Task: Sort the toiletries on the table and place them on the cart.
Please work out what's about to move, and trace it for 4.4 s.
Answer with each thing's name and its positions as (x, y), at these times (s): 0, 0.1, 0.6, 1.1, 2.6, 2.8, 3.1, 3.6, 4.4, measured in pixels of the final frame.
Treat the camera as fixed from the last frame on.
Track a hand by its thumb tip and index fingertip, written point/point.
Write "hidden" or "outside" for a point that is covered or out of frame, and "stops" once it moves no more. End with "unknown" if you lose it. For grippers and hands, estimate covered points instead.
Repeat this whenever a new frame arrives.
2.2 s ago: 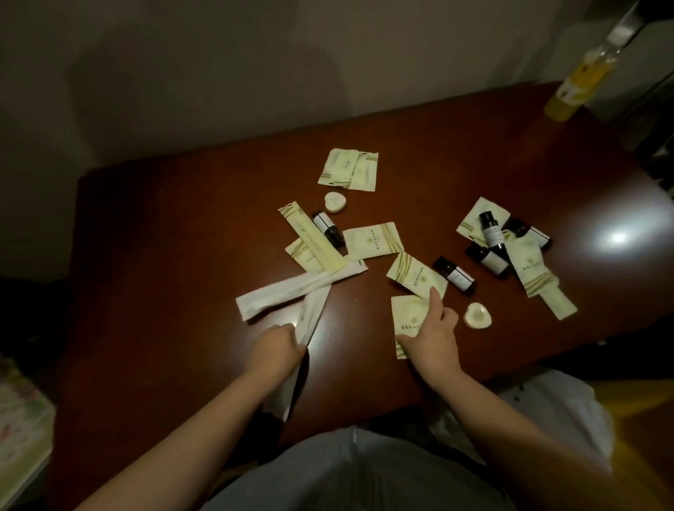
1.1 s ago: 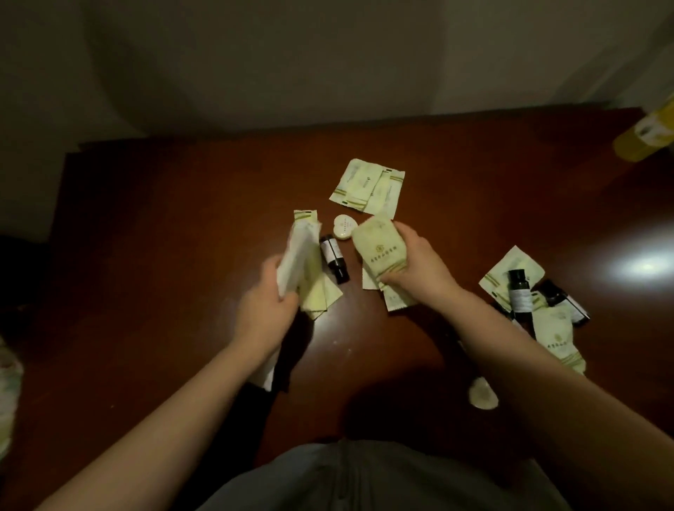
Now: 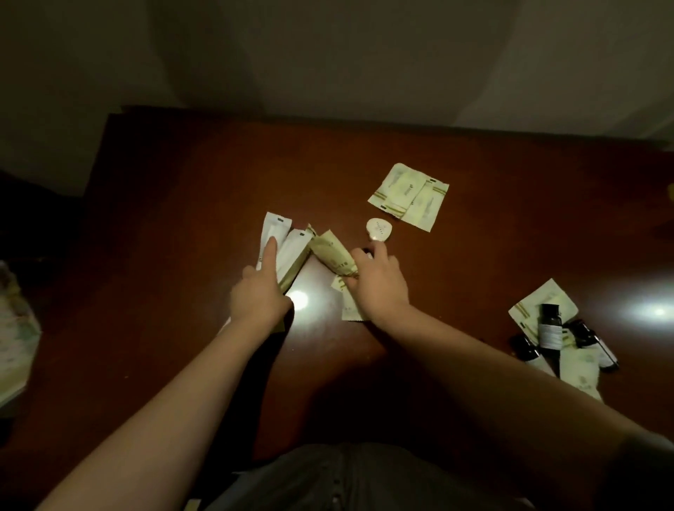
long white packet: (268, 258) (268, 261) (280, 399) outside hidden hidden hidden hidden hidden
long white packet: (290, 258) (288, 261) (308, 293) hidden hidden hidden hidden hidden hidden
long yellow packet: (296, 267) (298, 266) (333, 292) outside hidden hidden hidden outside outside
yellow striped sachet: (334, 254) (336, 268) (394, 317) outside hidden hidden hidden outside hidden
yellow striped sachet: (353, 305) (358, 318) (378, 372) outside hidden hidden hidden hidden hidden
yellow striped sachet: (340, 284) (343, 298) (354, 335) hidden hidden hidden hidden hidden hidden
yellow striped sachet: (287, 328) (280, 335) (309, 395) outside hidden hidden hidden hidden hidden
left hand: (281, 298)/(268, 238) (289, 307)/(269, 244) (329, 358)/(332, 282) outside unknown
right hand: (347, 275)/(352, 253) (350, 288)/(353, 267) (360, 337)/(364, 312) outside unknown

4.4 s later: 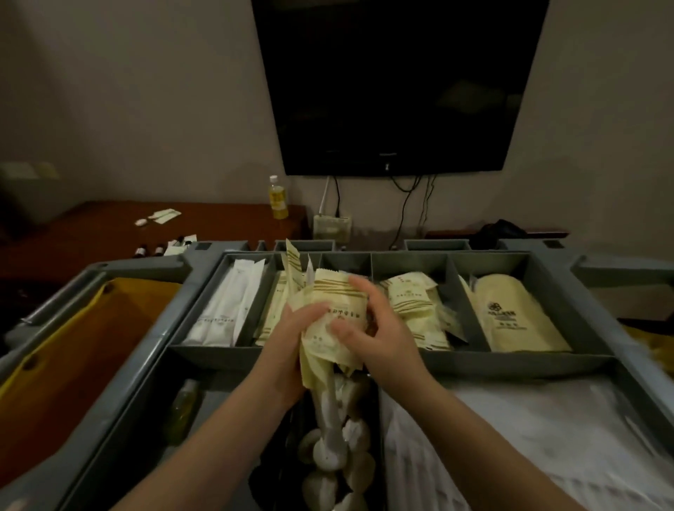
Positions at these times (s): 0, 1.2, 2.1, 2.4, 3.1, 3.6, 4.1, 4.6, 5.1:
long white packet: (331, 406) (322, 380) (330, 403) (328, 412) (207, 452) (157, 482) (155, 486) (116, 493) (119, 488)
long yellow packet: (295, 284) (297, 272) (300, 305) (307, 317) (171, 348) (114, 389) (109, 382) (50, 402) (55, 398)
yellow striped sachet: (337, 319) (331, 304) (429, 315) (422, 314) stops
yellow striped sachet: (316, 369) (306, 340) (310, 359) (318, 373) (178, 403) (118, 438) (116, 438) (59, 454) (60, 452)
small dark bottle with white label: hidden hidden (328, 315) (334, 322) (295, 339) (261, 349) (259, 377) stops
small dark bottle with white label: hidden hidden hidden hidden outside outside outside (157, 469) (111, 488)
left hand: (333, 306)/(347, 291) (329, 291)/(341, 281) (327, 311)/(334, 310) (339, 323)/(338, 308) (201, 347)/(220, 339) (149, 387)/(175, 373) (143, 383)/(172, 366) (89, 394)/(108, 378) (90, 394)/(108, 378)
right hand: (330, 317)/(349, 270) (332, 297)/(338, 268) (419, 302)/(447, 283) (343, 316)/(346, 300) (316, 333)/(313, 323) (255, 329)/(266, 316) (240, 357)/(248, 319) (194, 457)/(194, 427) (186, 445)/(190, 411)

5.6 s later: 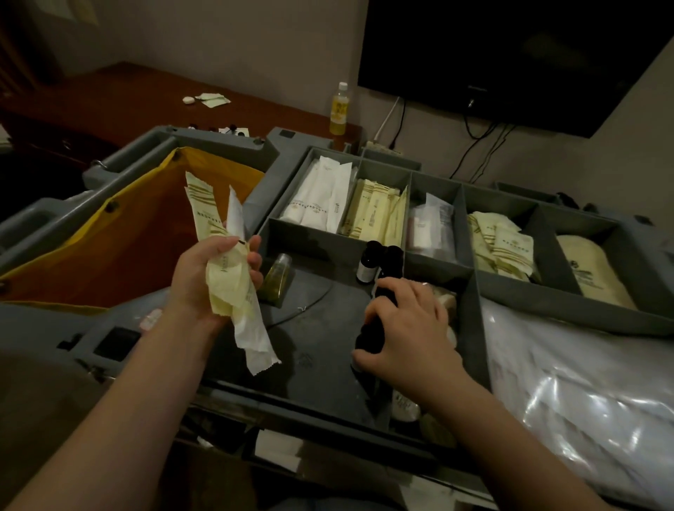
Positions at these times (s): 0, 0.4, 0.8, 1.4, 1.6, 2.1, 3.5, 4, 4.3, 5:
long white packet: (251, 332) (251, 333) (253, 333) (313, 342) (323, 345) (317, 324) (370, 293) (230, 251) (220, 247) (245, 249)
long white packet: hidden hidden hidden hidden hidden (350, 315) (407, 241) (337, 175) (329, 182) (333, 180)
long yellow packet: (210, 232) (215, 231) (218, 232) (284, 243) (289, 224) (326, 229) (358, 204) (242, 180) (237, 180) (262, 186)
yellow striped sachet: (231, 279) (233, 280) (235, 282) (307, 282) (331, 270) (379, 275) (500, 235) stops
small dark bottle with white label: (369, 342) (373, 352) (377, 358) hidden hidden hidden hidden (369, 360) stops
left hand: (240, 240)/(250, 225) (246, 242)/(255, 224) (249, 244)/(257, 228) (306, 225)/(317, 221) (315, 229)/(304, 206) (354, 249)/(348, 191) (387, 207)/(389, 174) (256, 173)/(252, 148) (244, 169)/(245, 148) (258, 149)/(275, 166)
right hand: (347, 345)/(356, 312) (346, 359)/(349, 327) (356, 353)/(357, 332) (326, 280)/(329, 249) (299, 264)/(308, 230) (364, 258)/(347, 207) (394, 228)/(398, 184) (333, 180)/(334, 170) (319, 198)/(334, 191) (277, 159)/(287, 154)

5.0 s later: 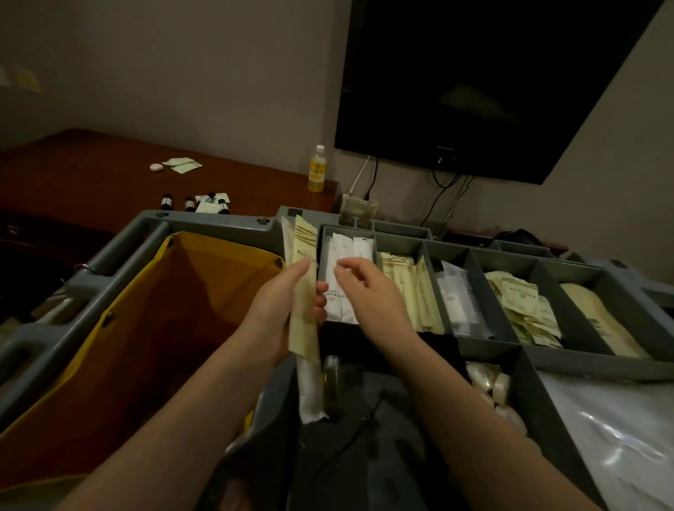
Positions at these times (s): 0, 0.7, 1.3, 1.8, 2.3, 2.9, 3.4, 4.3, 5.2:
long white packet: (309, 369) (333, 336) (323, 322) (342, 267) (332, 264) (336, 273) (336, 273) hidden hidden
long yellow packet: (303, 287) (406, 286) (400, 288) (405, 282) (405, 282) (405, 282) (405, 282) hidden hidden
left hand: (313, 259)/(321, 268) (340, 284)/(356, 284) (328, 273)/(345, 274) (318, 240)/(320, 246) (312, 263)/(317, 246) (316, 277)/(318, 260) (327, 337)/(333, 323) outside outside
right hand: (334, 267)/(335, 256) (406, 295)/(411, 266) (394, 280)/(390, 273) (351, 262)/(348, 233) (326, 276)/(331, 256) (342, 277)/(344, 262) (387, 326)/(370, 321) outside outside

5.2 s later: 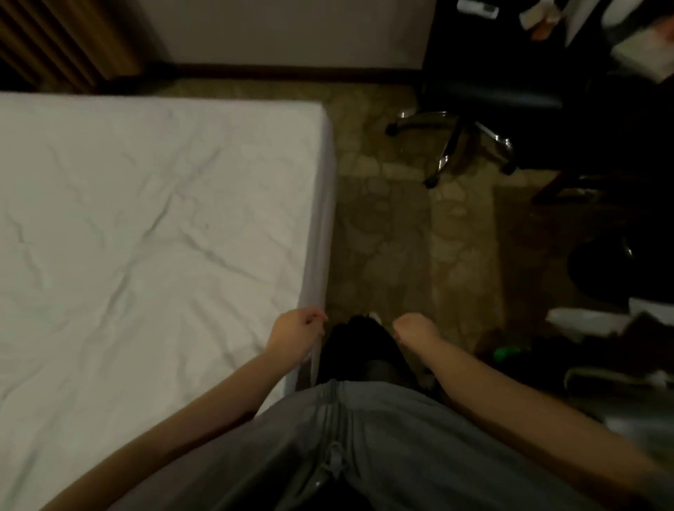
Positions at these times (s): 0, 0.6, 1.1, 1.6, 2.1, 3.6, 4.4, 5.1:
left hand: (313, 323)/(324, 325) (416, 104)/(416, 114) outside outside outside outside outside outside
right hand: (396, 325)/(396, 337) (531, 76)/(523, 79) (650, 227)/(632, 222) outside outside outside outside outside

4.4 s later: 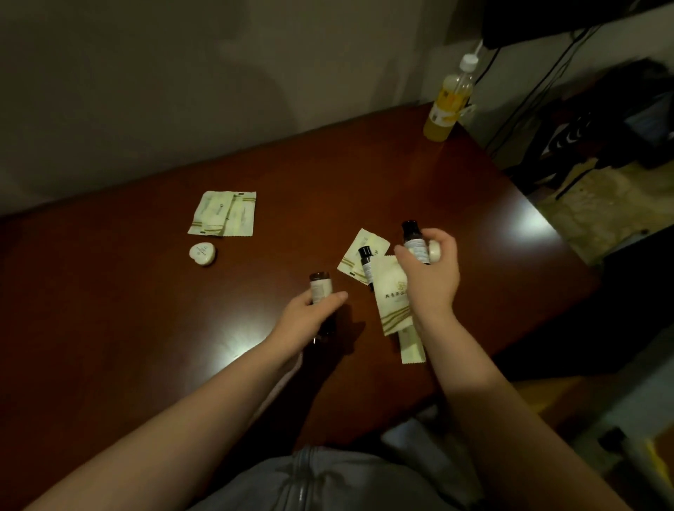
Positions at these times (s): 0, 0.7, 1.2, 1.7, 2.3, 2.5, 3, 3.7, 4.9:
small dark bottle with white label: (319, 329) (365, 462) outside outside outside outside outside outside outside
small dark bottle with white label: (321, 293) (373, 412) hidden hidden hidden hidden outside outside outside
small dark bottle with white label: (415, 244) (526, 410) hidden hidden outside outside outside outside outside
small white heart-shaped soap: (433, 252) (567, 440) hidden hidden outside outside outside outside outside
yellow striped sachet: (393, 294) (421, 414) outside outside outside outside outside outside outside
left hand: (346, 294)/(343, 302) (418, 409)/(426, 397) unknown
right hand: (394, 246)/(417, 230) (523, 384)/(544, 386) unknown

